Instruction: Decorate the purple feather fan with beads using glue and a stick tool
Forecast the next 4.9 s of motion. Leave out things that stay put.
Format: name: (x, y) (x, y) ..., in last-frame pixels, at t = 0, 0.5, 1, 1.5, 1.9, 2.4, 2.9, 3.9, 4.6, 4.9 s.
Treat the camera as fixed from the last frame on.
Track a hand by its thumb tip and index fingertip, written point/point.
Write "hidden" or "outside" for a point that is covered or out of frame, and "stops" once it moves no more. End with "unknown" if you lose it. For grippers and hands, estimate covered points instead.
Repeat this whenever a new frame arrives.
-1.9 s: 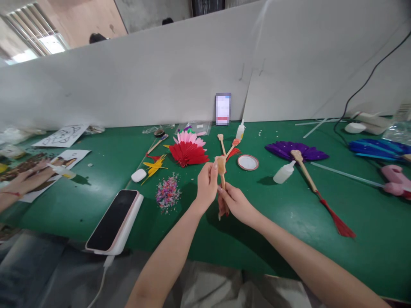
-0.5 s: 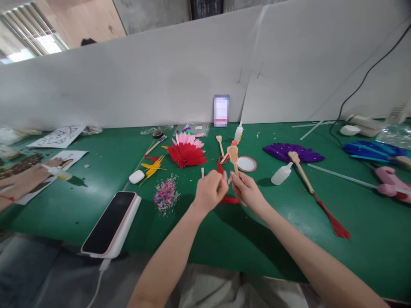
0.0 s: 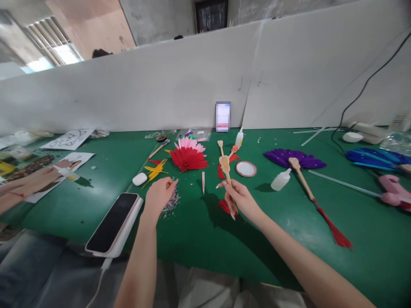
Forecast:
wooden fan handle with red tassel: (229, 181) (226, 186) (221, 191) stops
left hand: (178, 181)/(171, 192) (182, 170)/(180, 179) (213, 166)/(215, 170) (209, 163)/(213, 172) (213, 166)/(214, 171) (213, 166)/(216, 172) (208, 163)/(212, 171) (209, 164)/(212, 173) (206, 163)/(210, 172) (205, 162)/(210, 170)
right hand: (224, 182)/(220, 188) (221, 186)/(217, 192) (216, 191)/(214, 199) (216, 192)/(213, 201) (218, 190)/(215, 200) (216, 191)/(214, 201) (215, 192)/(214, 202) (218, 189)/(215, 198) (215, 194)/(214, 202) (217, 192)/(216, 202)

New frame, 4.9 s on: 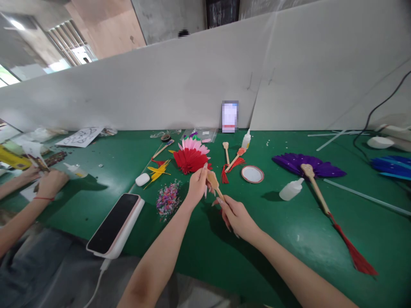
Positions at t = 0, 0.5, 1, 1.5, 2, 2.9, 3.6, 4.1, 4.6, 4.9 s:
wooden fan handle with red tassel: (222, 198) (223, 195) (224, 194) (224, 192) (224, 193) (224, 196) (233, 187) (230, 188) (225, 191) (227, 192)
left hand: (208, 166)/(213, 174) (211, 172)/(210, 178) (209, 173)/(207, 180) (207, 171)/(205, 180) (207, 168)/(206, 180) (210, 174)/(211, 180) (200, 170)/(195, 180) (183, 183)/(177, 185) (213, 177)/(217, 167) (214, 178)/(216, 164)
right hand: (219, 199)/(218, 209) (221, 197)/(217, 204) (222, 197)/(218, 204) (223, 194)/(218, 202) (222, 196)/(216, 202) (221, 199)/(215, 201) (231, 189)/(223, 193) (229, 190)/(220, 195) (225, 193)/(218, 198) (225, 192)/(220, 199)

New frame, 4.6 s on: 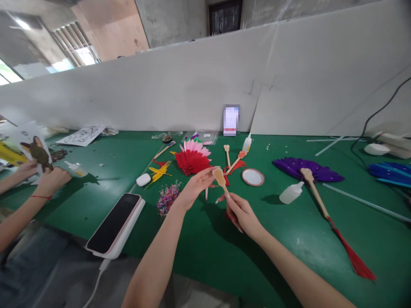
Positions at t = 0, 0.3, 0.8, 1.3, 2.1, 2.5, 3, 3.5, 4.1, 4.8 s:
right hand: (227, 194)/(219, 200) (227, 194)/(221, 201) (223, 199)/(219, 203) (222, 201)/(220, 208) (222, 204)/(218, 209) (223, 206)/(218, 208) (225, 207)/(220, 207) (224, 204)/(219, 208) (223, 207)/(220, 213) (222, 206)/(222, 215)

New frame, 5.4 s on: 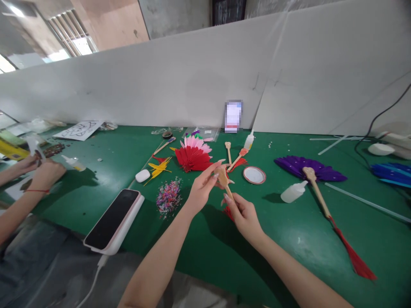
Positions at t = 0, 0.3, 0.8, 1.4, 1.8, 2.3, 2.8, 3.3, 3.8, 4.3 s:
wooden fan handle with red tassel: (229, 192) (228, 195) (228, 196) (226, 196) (227, 195) (227, 195) (222, 199) (227, 194) stops
left hand: (219, 175)/(223, 163) (218, 174)/(222, 168) (220, 176)/(222, 168) (219, 176)/(219, 171) (220, 177)/(223, 168) (221, 178)/(223, 170) (219, 176)/(218, 174) (224, 180)/(225, 167) (222, 179)/(225, 166) (224, 180)/(225, 171)
right hand: (226, 198)/(223, 207) (224, 202)/(222, 209) (224, 201)/(220, 208) (222, 203)/(220, 212) (223, 202)/(221, 210) (223, 203)/(221, 211) (220, 206)/(220, 216) (224, 202)/(219, 210) stops

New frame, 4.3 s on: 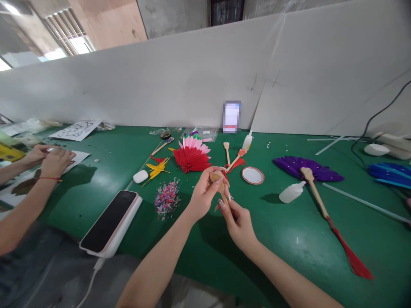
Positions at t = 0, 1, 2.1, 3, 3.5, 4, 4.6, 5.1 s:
wooden fan handle with red tassel: (224, 198) (224, 196) (236, 211) (215, 192) (230, 205) (228, 208) (225, 212) (223, 200)
left hand: (222, 180)/(223, 171) (221, 176)/(234, 187) (241, 193)/(240, 210) (221, 180)/(222, 197) (235, 188)/(235, 203) unknown
right hand: (221, 205)/(217, 213) (222, 202)/(222, 215) (245, 182)/(246, 197) (245, 189)/(247, 203) (252, 180)/(250, 179) (180, 192)/(172, 183) (194, 165)/(193, 167) (226, 175)/(226, 173)

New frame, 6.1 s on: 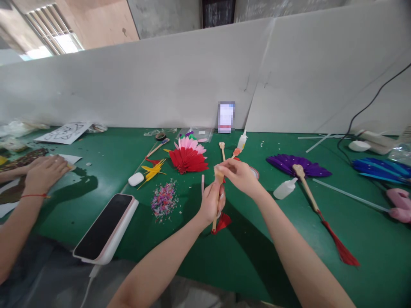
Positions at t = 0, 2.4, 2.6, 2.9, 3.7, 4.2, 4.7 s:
wooden fan handle with red tassel: (217, 197) hidden (216, 197) (213, 194) (210, 193) stops
right hand: (218, 166)/(219, 171) (169, 187)/(174, 190) (204, 156)/(203, 159) (211, 165)/(211, 166) (210, 157)/(210, 168) (207, 164)/(206, 165) (209, 158)/(210, 166)

